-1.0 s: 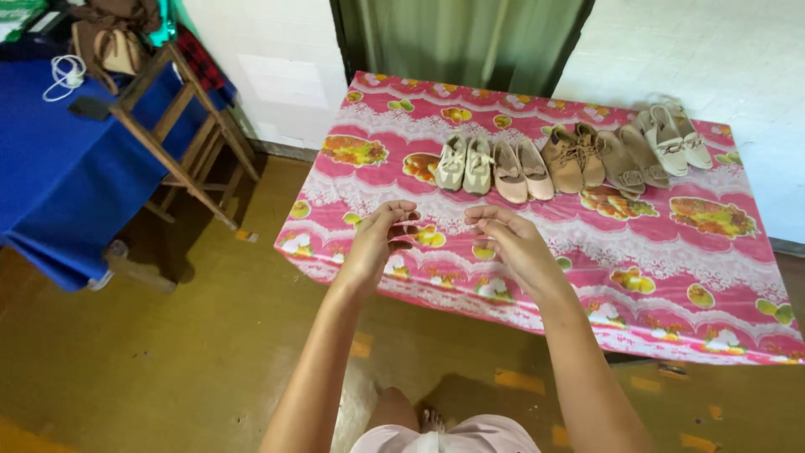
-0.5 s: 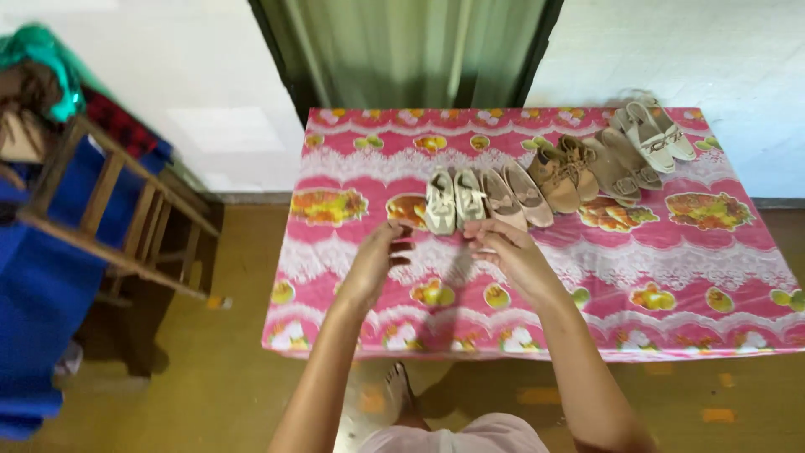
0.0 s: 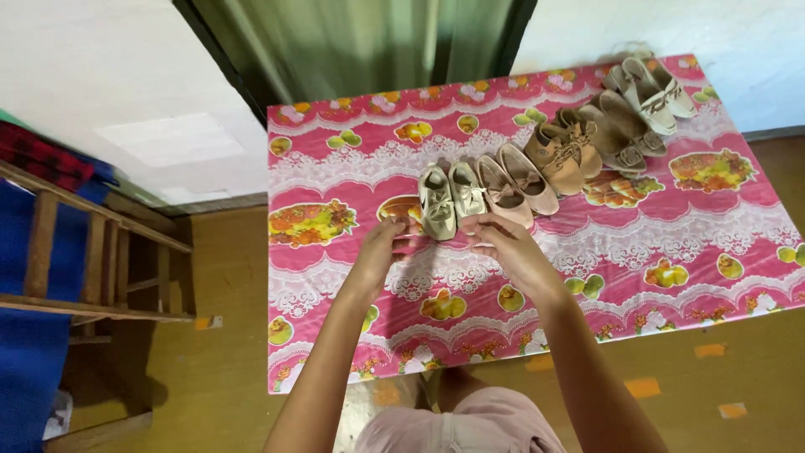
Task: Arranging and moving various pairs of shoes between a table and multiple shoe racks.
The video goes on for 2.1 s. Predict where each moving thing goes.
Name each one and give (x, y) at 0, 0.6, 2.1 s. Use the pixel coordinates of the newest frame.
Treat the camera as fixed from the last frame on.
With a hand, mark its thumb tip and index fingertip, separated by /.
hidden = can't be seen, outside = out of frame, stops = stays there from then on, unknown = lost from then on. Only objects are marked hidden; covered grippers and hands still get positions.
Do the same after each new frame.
left hand: (398, 225)/(411, 223) (424, 215)/(419, 209) (436, 219)/(425, 210)
right hand: (480, 227)/(465, 223) (458, 212)/(452, 211) (441, 218)/(443, 221)

